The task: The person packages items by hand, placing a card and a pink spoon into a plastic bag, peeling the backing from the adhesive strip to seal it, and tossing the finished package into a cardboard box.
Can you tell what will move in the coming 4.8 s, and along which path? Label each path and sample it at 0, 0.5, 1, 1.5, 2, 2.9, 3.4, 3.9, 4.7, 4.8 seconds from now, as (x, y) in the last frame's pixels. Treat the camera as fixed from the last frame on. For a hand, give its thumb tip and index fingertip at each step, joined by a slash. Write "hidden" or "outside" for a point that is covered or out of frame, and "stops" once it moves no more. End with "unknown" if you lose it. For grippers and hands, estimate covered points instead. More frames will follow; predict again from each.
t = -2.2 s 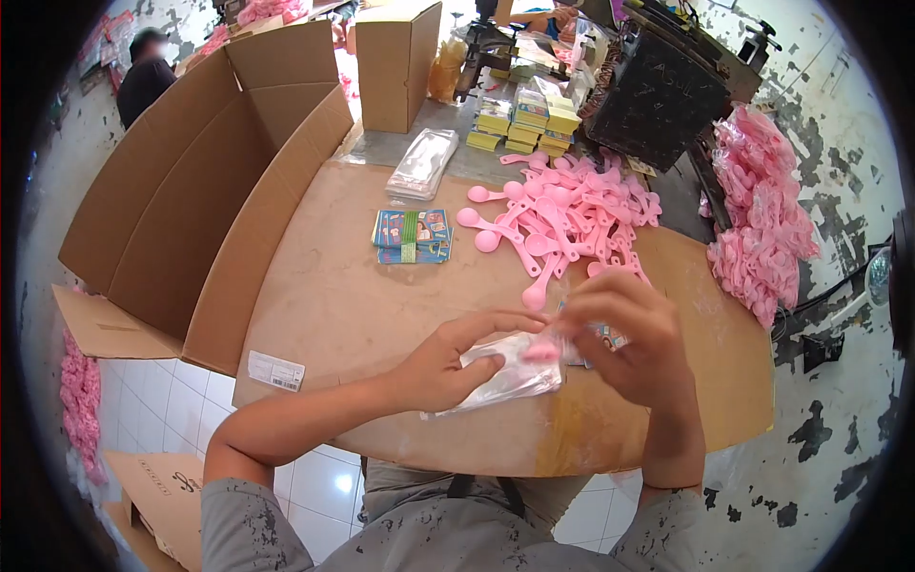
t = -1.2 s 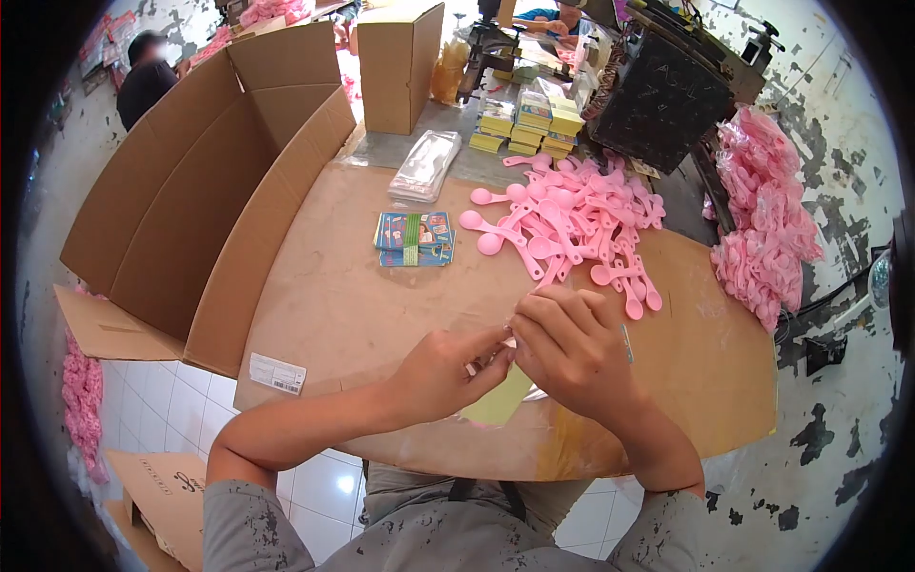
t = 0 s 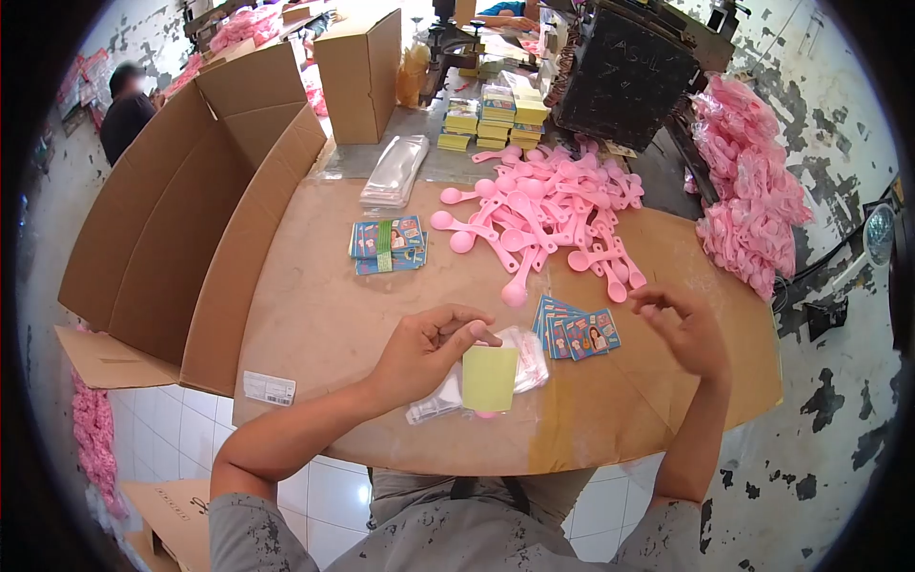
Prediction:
clear bag packed with card and pink spoon: (489, 378) (492, 382) (498, 367) (501, 370) (499, 374) (336, 150) hidden hidden hidden hidden
blue picture card with yellow back: (592, 335) (592, 335) (592, 335) (592, 335) (592, 335) (592, 335) (585, 334) (548, 347) (530, 357) (530, 357)
left hand: (479, 328)/(493, 319) (483, 340)/(495, 334) (483, 337)/(494, 326) (480, 344)/(493, 338) (484, 345)/(493, 334) (335, 222)/(361, 203) (483, 359)/(478, 337) (483, 351)/(481, 337) (476, 342)/(479, 330) (477, 341)/(480, 327)
right hand: (651, 306)/(645, 292) (662, 310)/(658, 278) (516, 343)/(507, 323) (540, 344)/(522, 335) (532, 354)/(519, 344) (578, 307)/(573, 280) (594, 328)/(595, 312) (557, 348)/(555, 334) (551, 365)/(534, 355) (553, 365)/(534, 355)

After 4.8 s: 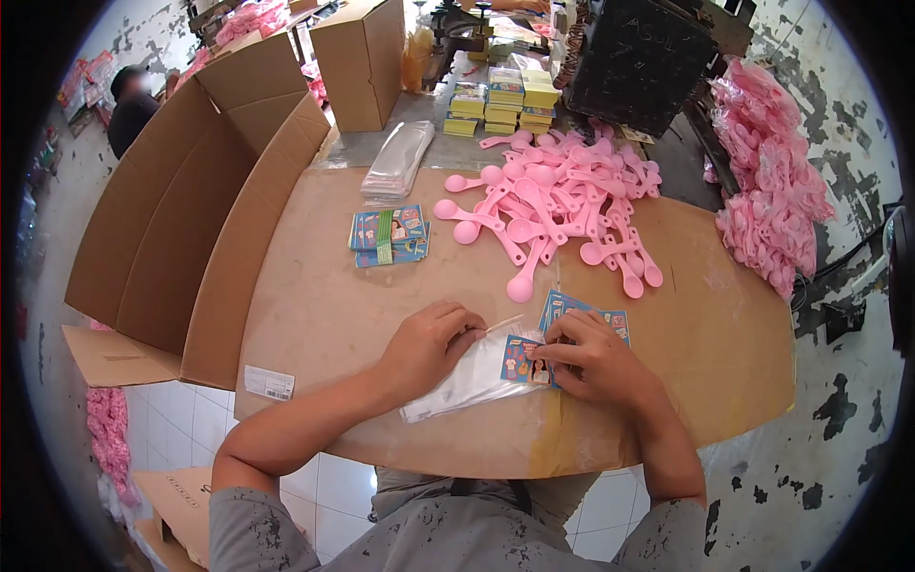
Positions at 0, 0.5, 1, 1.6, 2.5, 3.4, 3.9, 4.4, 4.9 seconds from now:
clear plastic bag: (469, 370) (466, 369) (469, 369) (470, 370) (474, 382) (470, 378) (471, 387) (456, 391) (477, 366)
blue picture card with yellow back: (530, 362) (528, 364) (550, 312) (522, 351) (464, 390) (459, 378) (459, 385) (423, 401) (419, 391)
pink plastic spoon: (606, 250) (606, 250) (606, 250) (606, 250) (610, 257) (576, 265) (514, 305) (439, 401) (486, 359)
left hand: (477, 339)/(481, 325) (475, 338)/(476, 328) (488, 345)/(490, 309) (501, 374)/(512, 322) (490, 354)/(506, 336) (485, 346)/(500, 323) (487, 347)/(505, 331) (484, 349)/(502, 332) (486, 371)/(503, 328)
right hand: (559, 366)/(538, 356) (556, 367)/(534, 358) (577, 317)/(574, 293) (549, 338)/(550, 306) (618, 271)/(624, 268) (587, 277)/(584, 249) (524, 296)/(541, 248) (512, 351)/(507, 343) (512, 332)/(512, 320)

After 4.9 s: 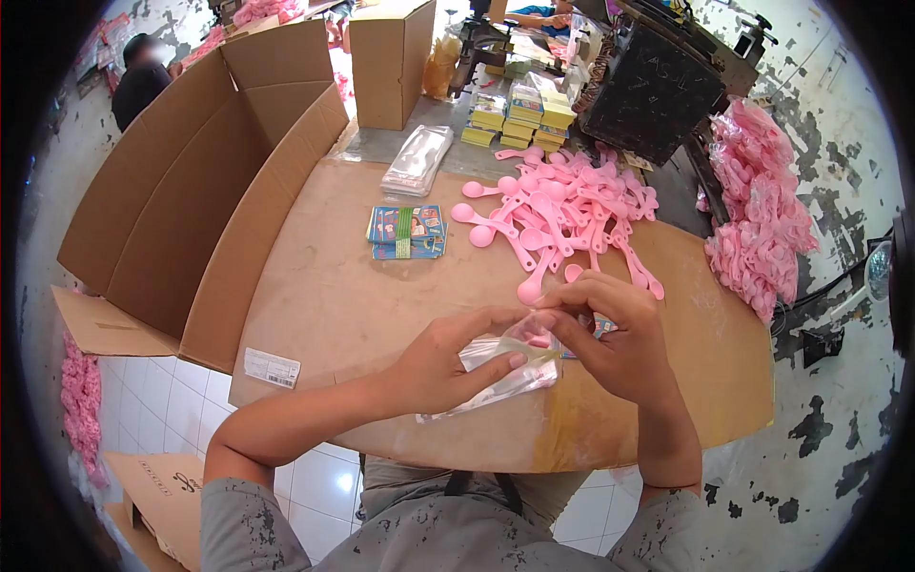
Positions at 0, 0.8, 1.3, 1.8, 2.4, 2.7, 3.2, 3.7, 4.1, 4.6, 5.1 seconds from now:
clear plastic bag: (512, 352) (498, 383) (491, 364) (512, 363) (519, 365) (516, 368) (514, 372) (514, 360) (490, 303) hidden hidden
blue picture card with yellow back: (509, 352) (498, 389) (491, 367) (512, 365) (518, 369) (515, 374) (514, 375) (512, 364) (490, 304) hidden hidden
blue picture card with yellow back: (629, 330) (629, 330) (629, 330) (629, 330) (629, 330) (629, 330) (629, 330) (629, 330) (629, 330) (612, 334) (554, 364)
left hand: (514, 359)/(532, 320) (502, 346)/(514, 304) (497, 320)/(508, 309) (506, 324)/(517, 317) (499, 337)/(512, 327) (487, 341)/(508, 330) (489, 343)/(501, 333) (490, 332)/(498, 319) (444, 305)/(453, 285) (496, 361)/(504, 328) (494, 342)/(491, 330)
right hand: (547, 321)/(548, 311) (533, 316)/(531, 301) (756, 337)/(762, 321) (617, 336)/(617, 308) (547, 336)/(538, 329) (547, 345)/(536, 335) (548, 351)/(535, 337) (537, 358)/(529, 315) (578, 328)/(573, 290) (609, 333)/(611, 314) (564, 359)/(559, 350)

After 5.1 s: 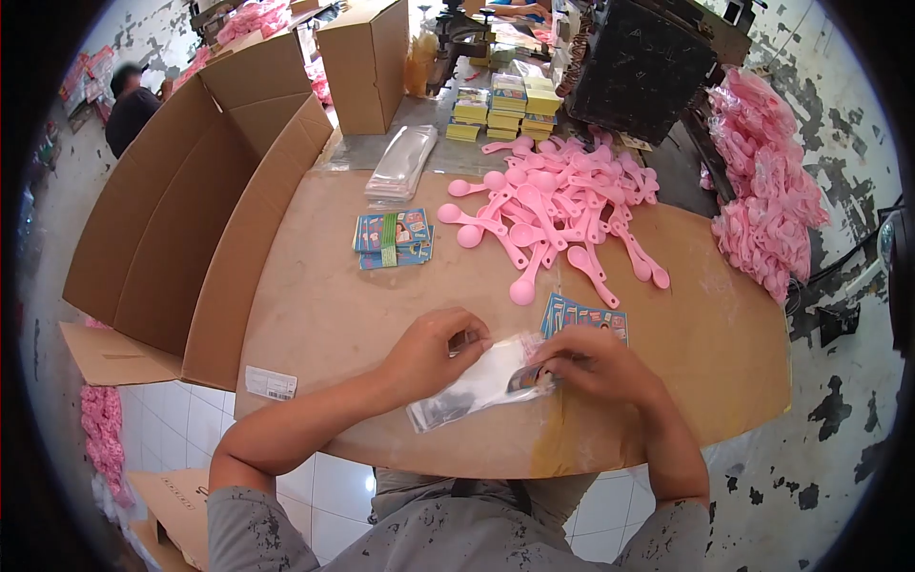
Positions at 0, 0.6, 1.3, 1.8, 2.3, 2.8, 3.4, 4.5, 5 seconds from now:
clear plastic bag: (479, 380) (468, 367) (466, 386) (465, 375) (465, 381) (461, 384) (462, 392) (453, 389) (491, 405)
blue picture card with yellow back: (533, 376) (551, 314) (473, 380) (469, 369) (470, 377) (464, 381) (465, 388) (448, 394) (487, 414)
pink plastic spoon: (649, 263) (649, 263) (649, 263) (647, 253) (528, 302) (535, 303) (516, 315) (455, 378) (488, 412)
left hand: (484, 347)/(481, 335) (481, 340)/(483, 307) (487, 355)/(495, 322) (482, 345)/(493, 319) (487, 355)/(499, 330) (487, 351)/(499, 329) (486, 347)/(500, 333) (469, 334)/(471, 325) (477, 358)/(498, 308)
right hand: (557, 362)/(552, 354) (566, 309)/(566, 289) (526, 361)/(516, 337) (649, 261)/(651, 244) (537, 293)/(550, 235) (549, 293)/(567, 242) (533, 304)/(545, 260) (497, 364)/(489, 335) (514, 381)/(507, 371)

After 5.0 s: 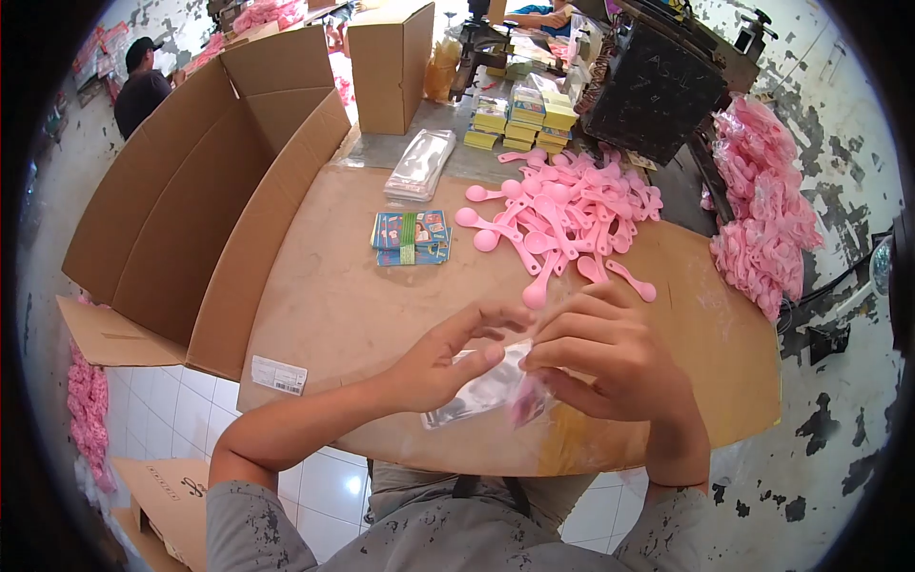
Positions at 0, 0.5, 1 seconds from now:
clear plastic bag: (530, 392) (509, 383) (491, 394)
blue picture card with yellow back: (532, 398) (507, 391) (490, 400)
right hand: (544, 372)/(542, 362) (536, 332)/(538, 313) (516, 328)/(517, 308)

